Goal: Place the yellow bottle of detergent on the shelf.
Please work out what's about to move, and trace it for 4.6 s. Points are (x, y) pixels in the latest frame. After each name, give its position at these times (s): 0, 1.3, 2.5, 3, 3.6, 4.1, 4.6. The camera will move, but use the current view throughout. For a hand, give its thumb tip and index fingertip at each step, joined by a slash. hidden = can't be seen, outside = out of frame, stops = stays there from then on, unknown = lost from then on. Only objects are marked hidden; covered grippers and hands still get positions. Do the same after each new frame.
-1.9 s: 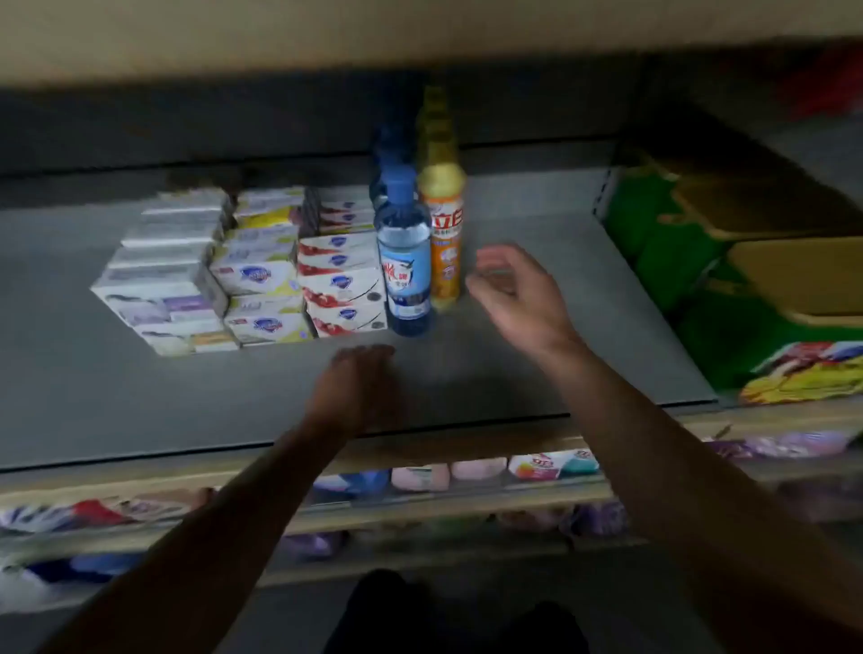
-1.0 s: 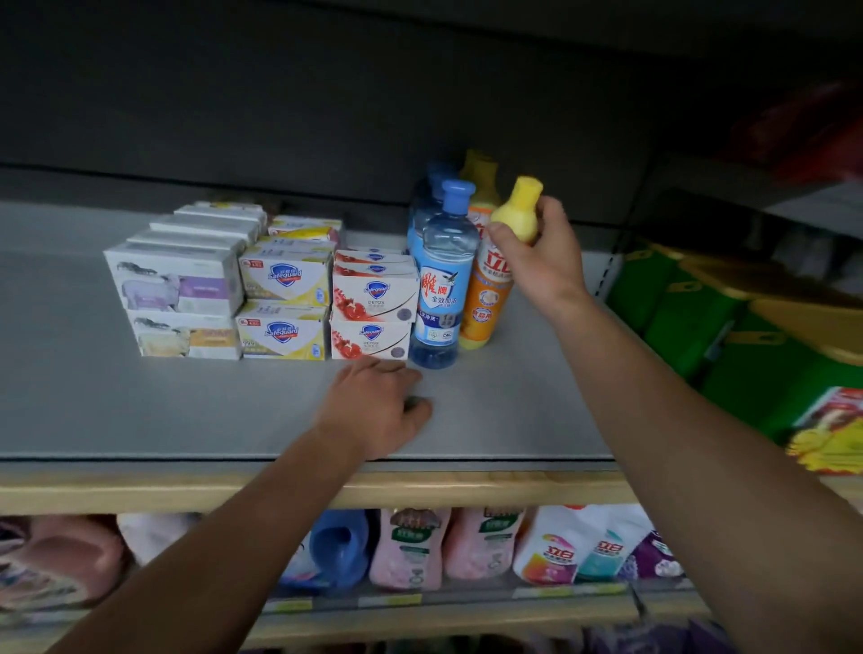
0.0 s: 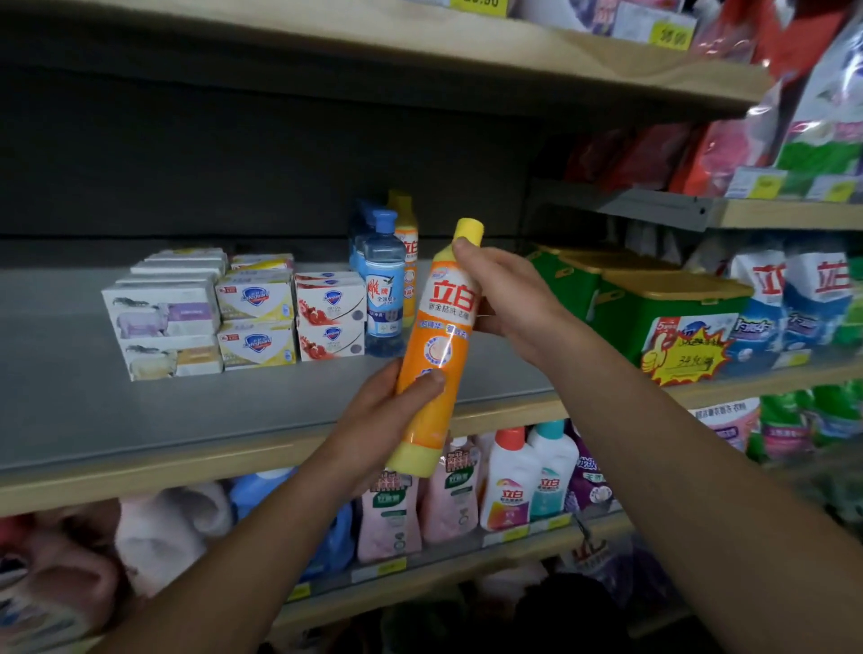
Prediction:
yellow detergent bottle with orange label: (440, 348) (473, 317) (507, 280) (503, 259) (476, 247) (470, 245) (467, 220)
left hand: (446, 374)/(439, 368) (441, 339)/(456, 355) (459, 369)/(453, 349) (469, 347)/(457, 330) (474, 344)/(464, 327) (472, 347)/(464, 326) (465, 354)/(459, 338)
right hand: (452, 241)/(444, 265) (458, 260)/(456, 261) (487, 339)/(501, 304) (488, 298)/(503, 279) (462, 279)/(477, 264) (461, 285)/(479, 272) (399, 224)/(408, 209)

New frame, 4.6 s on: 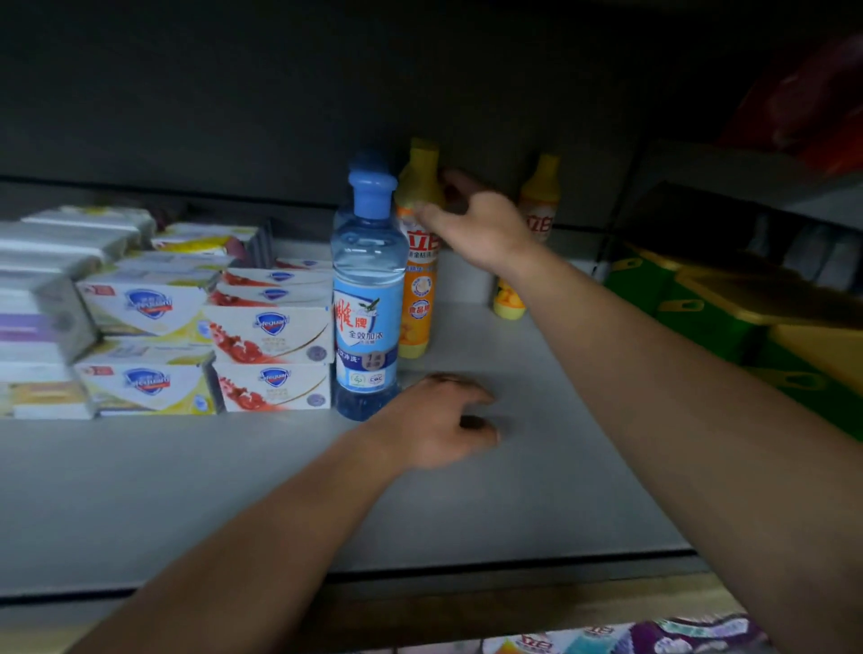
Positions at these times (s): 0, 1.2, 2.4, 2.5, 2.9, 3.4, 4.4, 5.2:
yellow detergent bottle with orange label: (419, 253) (521, 345) (527, 313) (519, 332) (512, 359) (568, 321) (605, 301) (546, 258)
left hand: (495, 430)/(492, 392) (515, 352)/(549, 386) (516, 334)/(521, 354) (531, 353)/(521, 366) (509, 336)/(548, 381) (519, 398)/(522, 373) (512, 429)/(497, 385) (508, 427)/(500, 377)
right hand: (414, 196)/(439, 170) (554, 255)/(523, 280) (533, 228)/(558, 235) (516, 235)/(554, 241) (515, 254)/(541, 281) (541, 264)/(575, 217) (544, 363)/(578, 335) (518, 308)/(539, 283)

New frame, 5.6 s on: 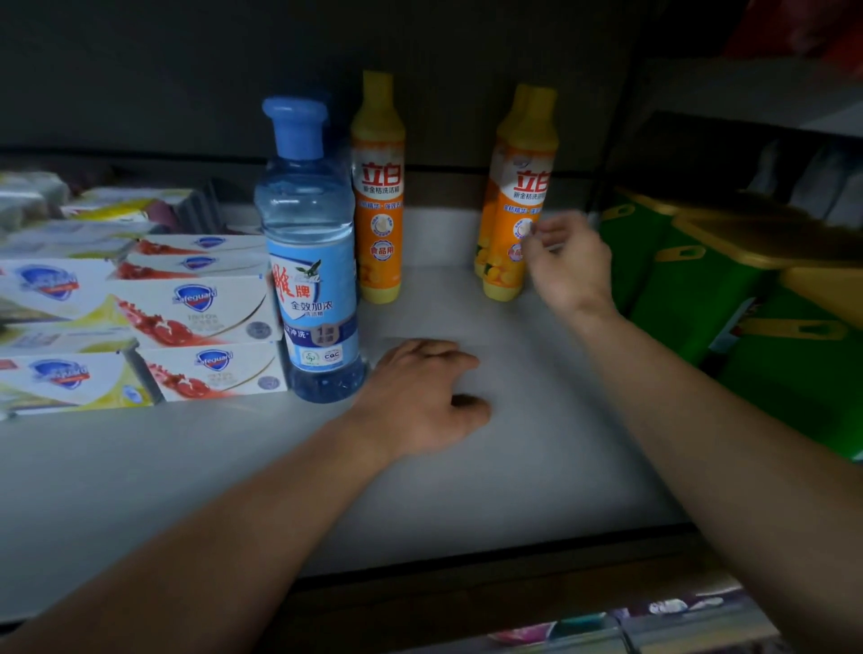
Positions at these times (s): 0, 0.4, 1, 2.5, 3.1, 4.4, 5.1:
yellow detergent bottle with orange label: (379, 191) (380, 194) (448, 211) (513, 283) (508, 267) (580, 267) (554, 227)
left hand: (486, 401)/(480, 347) (477, 382)/(471, 343) (463, 348)/(460, 316) (495, 322)/(494, 324) (489, 313)/(487, 321) (495, 380)/(492, 337) (505, 412)/(485, 353)
right hand: (525, 235)/(539, 227) (366, 142)/(398, 106) (442, 181)/(480, 142) (526, 163)/(555, 186) (510, 172)/(554, 161) (549, 238)/(626, 151) (524, 305)/(551, 271)

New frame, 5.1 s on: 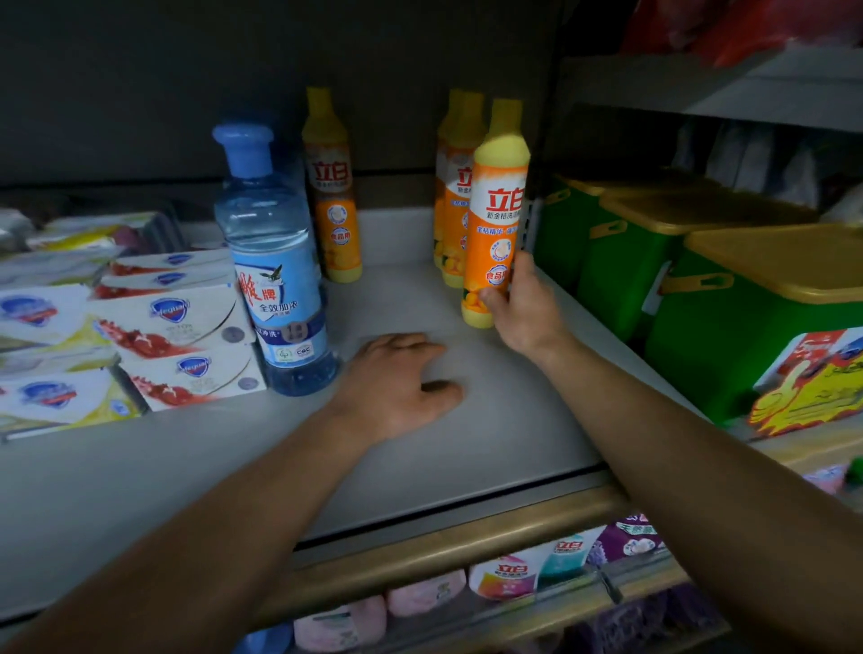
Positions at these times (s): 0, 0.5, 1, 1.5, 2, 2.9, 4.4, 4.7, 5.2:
yellow detergent bottle with orange label: (495, 216) (479, 205) (476, 207) (473, 209) (473, 208) stops
yellow detergent bottle with orange label: (332, 189) (332, 189) (332, 189) (339, 198) (356, 199) (438, 273) (368, 383) (404, 340) (468, 305)
left hand: (464, 384)/(446, 336) (462, 383)/(447, 335) (422, 319)/(405, 284) (371, 102)/(317, 84) (378, 108)/(345, 98) (411, 63)/(396, 83) (280, 263)/(395, 287) (309, 273)/(352, 285) (461, 270)/(456, 260)
right hand: (477, 289)/(498, 257) (466, 276)/(490, 241) (458, 276)/(485, 245) (466, 263)/(486, 237) (467, 263)/(482, 239) (449, 329)/(438, 289) (420, 517)/(394, 482) (445, 473)/(464, 394) (453, 442)/(509, 362)

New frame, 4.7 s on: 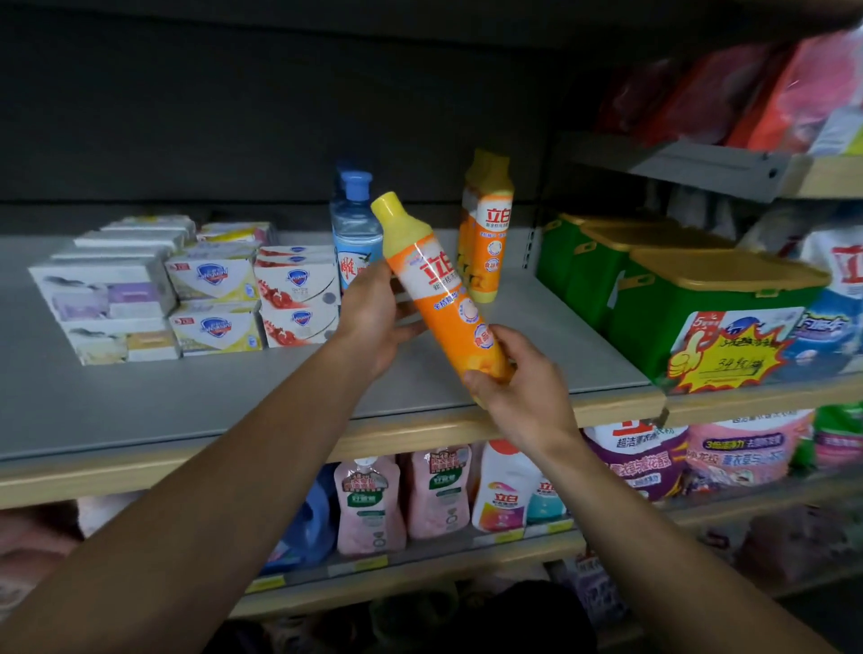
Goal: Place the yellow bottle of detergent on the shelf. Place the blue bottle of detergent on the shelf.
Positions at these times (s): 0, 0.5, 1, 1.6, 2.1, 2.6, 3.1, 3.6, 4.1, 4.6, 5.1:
yellow detergent bottle with orange label: (442, 297) (480, 278) (524, 274) (510, 240) (511, 236) (510, 236) stops
blue detergent bottle: (356, 249) (356, 249) (356, 249) (356, 249) (356, 249) (356, 249) (356, 249) (356, 260) (338, 286) (342, 344) (391, 321)
left hand: (393, 255)/(414, 264) (477, 253)/(475, 249) (451, 348)/(443, 321) (446, 364)/(443, 340) (446, 366)/(442, 342) (446, 365)/(443, 341) (430, 376)/(431, 355) (347, 392)/(347, 369) (321, 344)/(313, 309) (321, 325)/(356, 345) (371, 345)/(379, 348)
right hand: (462, 369)/(476, 328) (467, 364)/(504, 320) (491, 349)/(522, 321) (485, 299)/(509, 282) (486, 295)/(510, 280) (483, 295)/(509, 281) (459, 292)/(474, 280) (337, 224)/(365, 200) (326, 218)/(351, 230) (373, 272)/(359, 313) (413, 253)/(425, 268)

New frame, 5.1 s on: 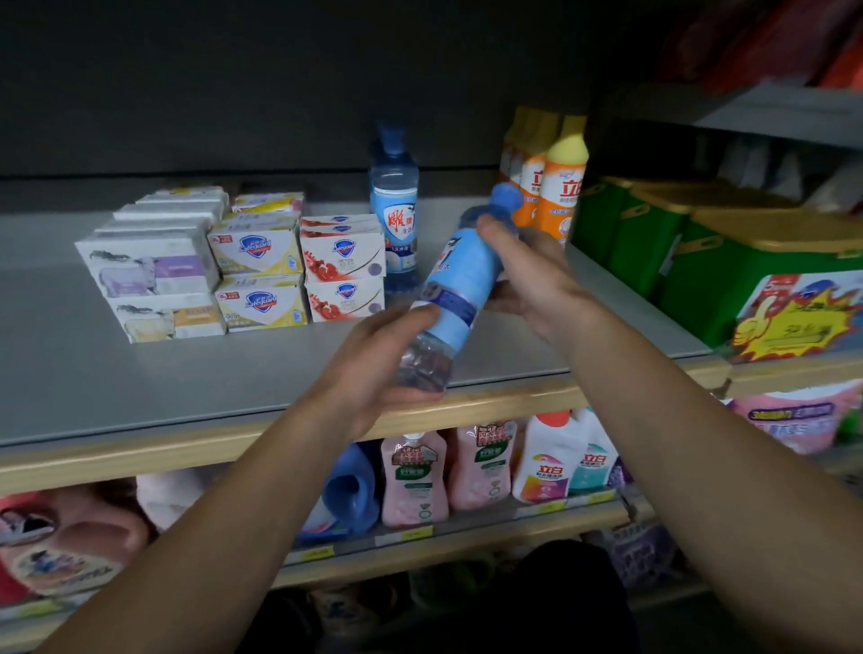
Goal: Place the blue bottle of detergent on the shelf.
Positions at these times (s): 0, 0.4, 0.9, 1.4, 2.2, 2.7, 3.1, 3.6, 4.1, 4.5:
blue detergent bottle: (458, 290) (524, 285) (528, 285) (511, 256) (494, 216) (484, 192) (487, 188) (483, 179) stops
left hand: (440, 315)/(443, 318) (507, 316)/(514, 319) (508, 299)/(532, 319) (507, 319)/(487, 286) (490, 259)/(465, 233) (480, 222)/(463, 208) (482, 220)/(465, 213) (495, 309)/(483, 292) (426, 358)/(411, 336) (420, 352)/(410, 345)
right hand: (476, 216)/(484, 233) (545, 198)/(528, 212) (534, 228)/(530, 226) (497, 245)/(530, 189) (553, 319)/(566, 308) (553, 316)/(564, 307) (550, 315)/(563, 304) (555, 319)/(566, 306) (492, 297)/(494, 282) (394, 173)/(421, 154)

